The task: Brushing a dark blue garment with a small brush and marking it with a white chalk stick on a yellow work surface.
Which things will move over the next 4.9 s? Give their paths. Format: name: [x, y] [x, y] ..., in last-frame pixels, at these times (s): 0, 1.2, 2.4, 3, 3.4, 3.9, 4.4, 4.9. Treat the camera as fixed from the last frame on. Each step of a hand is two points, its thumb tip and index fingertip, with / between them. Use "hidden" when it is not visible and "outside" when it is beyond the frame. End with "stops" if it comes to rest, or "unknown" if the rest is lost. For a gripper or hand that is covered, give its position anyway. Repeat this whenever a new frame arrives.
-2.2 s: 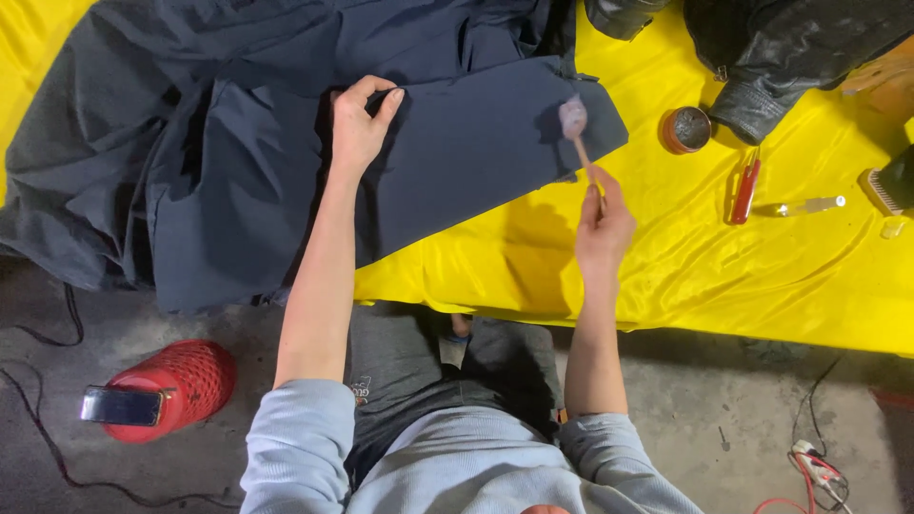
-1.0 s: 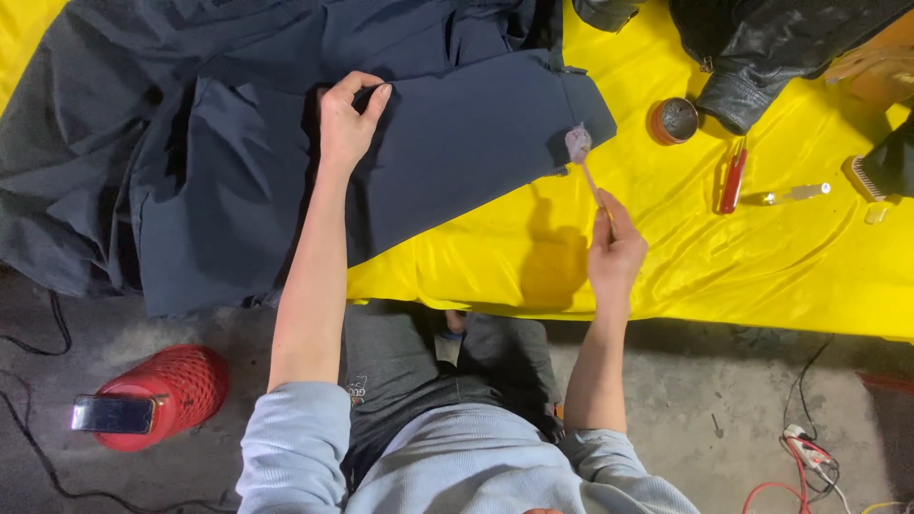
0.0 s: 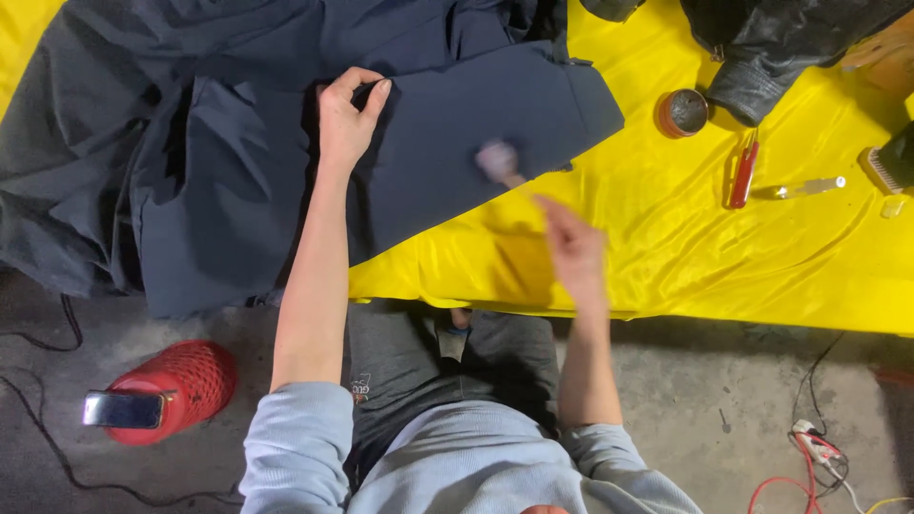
wooden-handled brush with fluffy head: [520, 183] [561, 125] [514, 101] [507, 145] [568, 149] [557, 156] [553, 172] [489, 218]
left hand: [387, 79]/[385, 84] [386, 80]/[385, 83] [373, 71]/[382, 83] stops
right hand: [547, 221]/[538, 199] [574, 164]/[572, 141] [523, 146]/[525, 121] [523, 197]/[521, 167] [571, 189]/[575, 169] [572, 199]/[569, 175] [573, 213]/[564, 189] [523, 247]/[508, 227]

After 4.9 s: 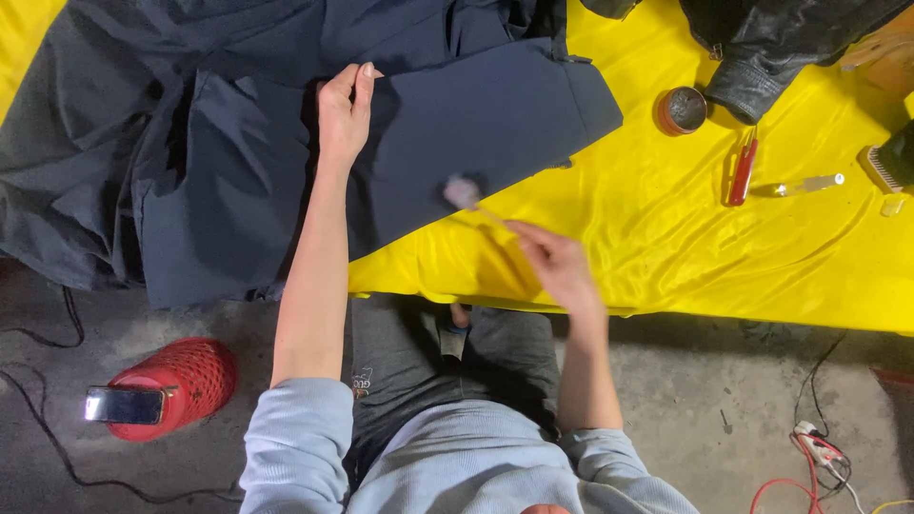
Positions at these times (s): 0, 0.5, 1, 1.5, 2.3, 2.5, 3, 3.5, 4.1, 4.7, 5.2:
wooden-handled brush with fluffy head: [488, 213] [474, 207] [471, 203] [509, 164] [502, 136] [487, 131] [456, 131] [486, 155] [547, 154] [575, 167] [571, 175]
right hand: [523, 242]/[508, 222] [504, 235]/[490, 217] [498, 231]/[485, 211] [535, 203]/[523, 184] [532, 174]/[521, 146] [511, 169]/[500, 139] [483, 162]/[471, 140] [511, 192]/[498, 169] [558, 197]/[554, 172] [580, 207]/[579, 183] [584, 219]/[580, 192]

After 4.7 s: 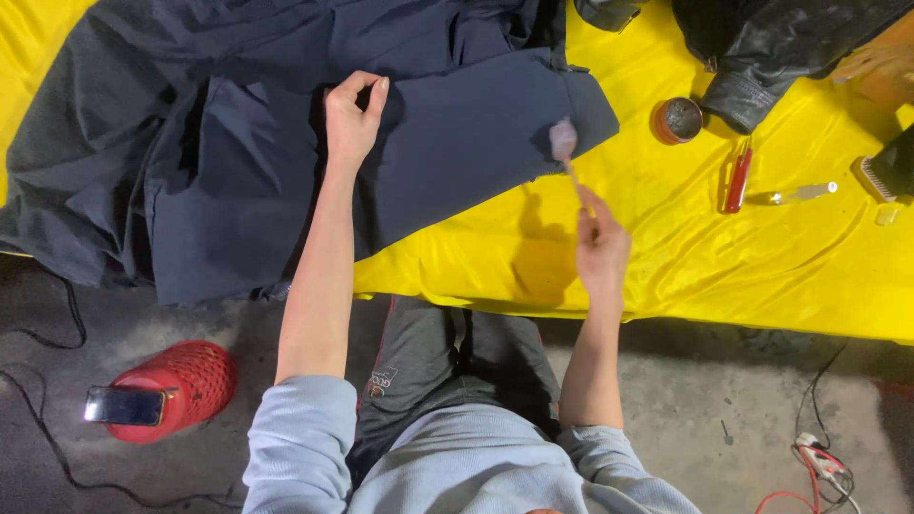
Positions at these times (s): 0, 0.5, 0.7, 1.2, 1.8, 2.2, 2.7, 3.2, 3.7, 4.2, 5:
wooden-handled brush with fluffy head: [574, 174] [570, 183] [589, 165] [686, 161] stops
slim clear tube with white tip: [800, 193] [800, 193] [800, 193] [800, 193] [817, 183] [829, 176] [535, 110] [582, 117] [563, 112] [539, 112] [501, 96]
right hand: [579, 213]/[577, 190] [583, 225]/[578, 198] [587, 201]/[593, 182] [703, 175]/[721, 154] [789, 178]/[795, 168] [809, 156]/[825, 138] [529, 111]/[542, 68] [574, 103]/[579, 87] [547, 97]/[553, 82] [522, 99]/[527, 86] [487, 91]/[486, 69]

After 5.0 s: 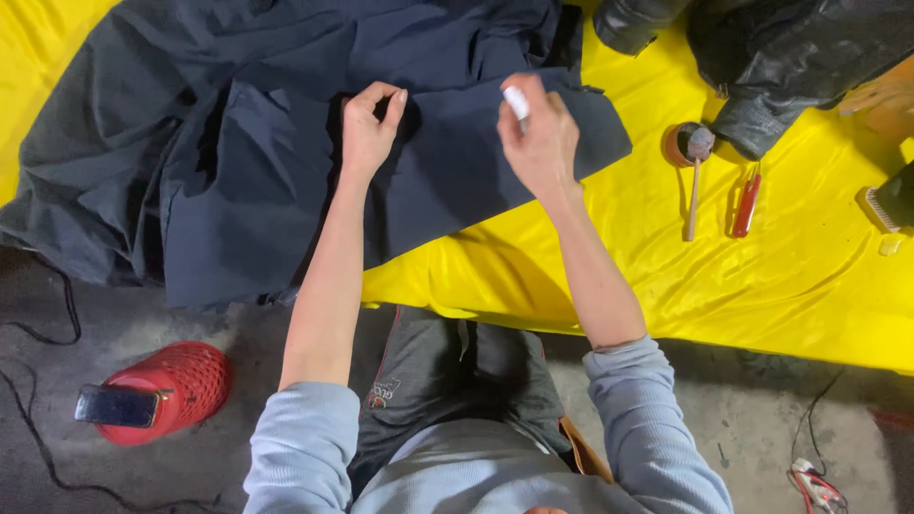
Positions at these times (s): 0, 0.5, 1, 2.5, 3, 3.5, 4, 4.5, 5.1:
slim clear tube with white tip: [520, 113] [542, 152] [560, 133] [506, 147] [512, 131] [477, 159] [587, 171] [542, 118] [550, 105]
right hand: [506, 107]/[506, 86] [527, 144]/[527, 130] [543, 120]/[550, 99] [492, 140]/[494, 129] [491, 122]/[500, 101] [458, 160]/[458, 141] [571, 168]/[578, 154] [522, 112]/[527, 96] [535, 93]/[542, 75]

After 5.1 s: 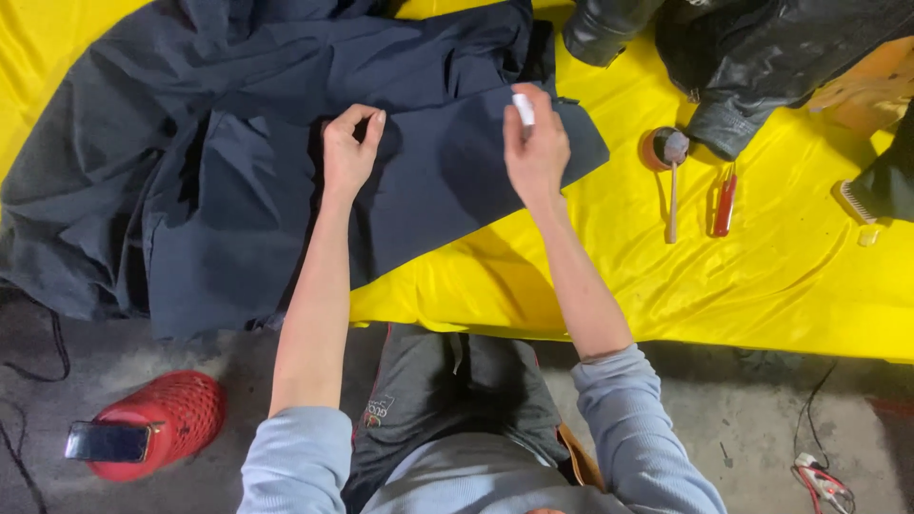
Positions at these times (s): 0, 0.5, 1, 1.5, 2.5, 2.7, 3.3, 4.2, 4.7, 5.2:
wooden-handled brush with fluffy head: [674, 187] [674, 187] [674, 187] [674, 187] [674, 187] [674, 187] [674, 187] [674, 187] [671, 178] [529, 132]
slim clear tube with white tip: [526, 119] [581, 151] [517, 157] [469, 174] [582, 133] [579, 179] [806, 240] [789, 248] stops
right hand: [510, 108]/[515, 91] [563, 139]/[565, 124] [495, 147]/[500, 128] [453, 168]/[449, 154] [565, 119]/[573, 104] [561, 172]/[563, 155] [813, 224]/[832, 227] [796, 223]/[874, 239] [661, 204]/[675, 195] [554, 166]/[543, 149]

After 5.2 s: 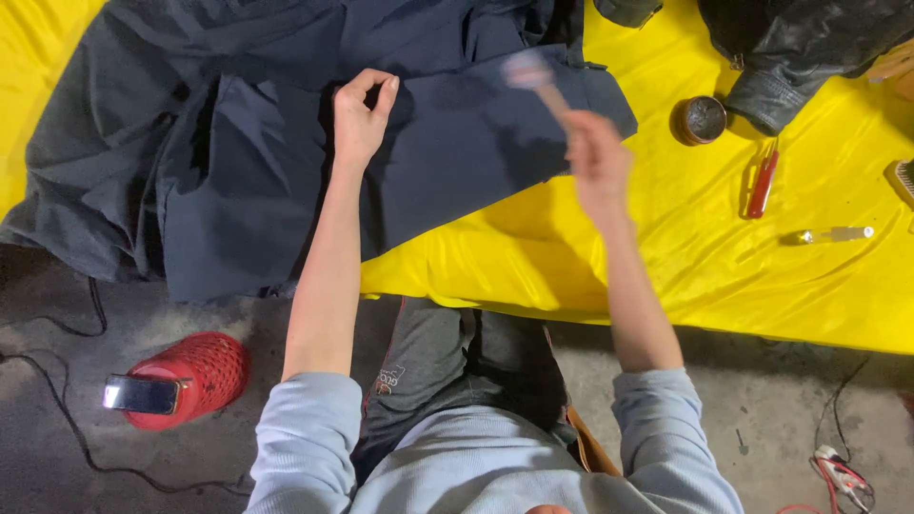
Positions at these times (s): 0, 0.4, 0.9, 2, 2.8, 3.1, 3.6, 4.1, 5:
wooden-handled brush with fluffy head: [551, 100] [539, 93] [537, 98] [493, 121] [516, 103] [442, 156] [464, 169] [462, 165] [445, 183]
left hand: [394, 78]/[396, 85] [388, 74]/[397, 81] [383, 72]/[393, 81] [365, 76]/[380, 75] [376, 79]/[385, 78] [377, 79]/[384, 78] [376, 89]/[389, 76] [523, 373]/[569, 359] [394, 57]/[402, 43]
right hand: [576, 138]/[566, 119] [558, 128]/[552, 110] [551, 131]/[548, 115] [512, 154]/[504, 139] [528, 136]/[526, 122] [458, 180]/[454, 166] [479, 191]/[476, 182] [479, 184]/[475, 179] [461, 216]/[453, 194]

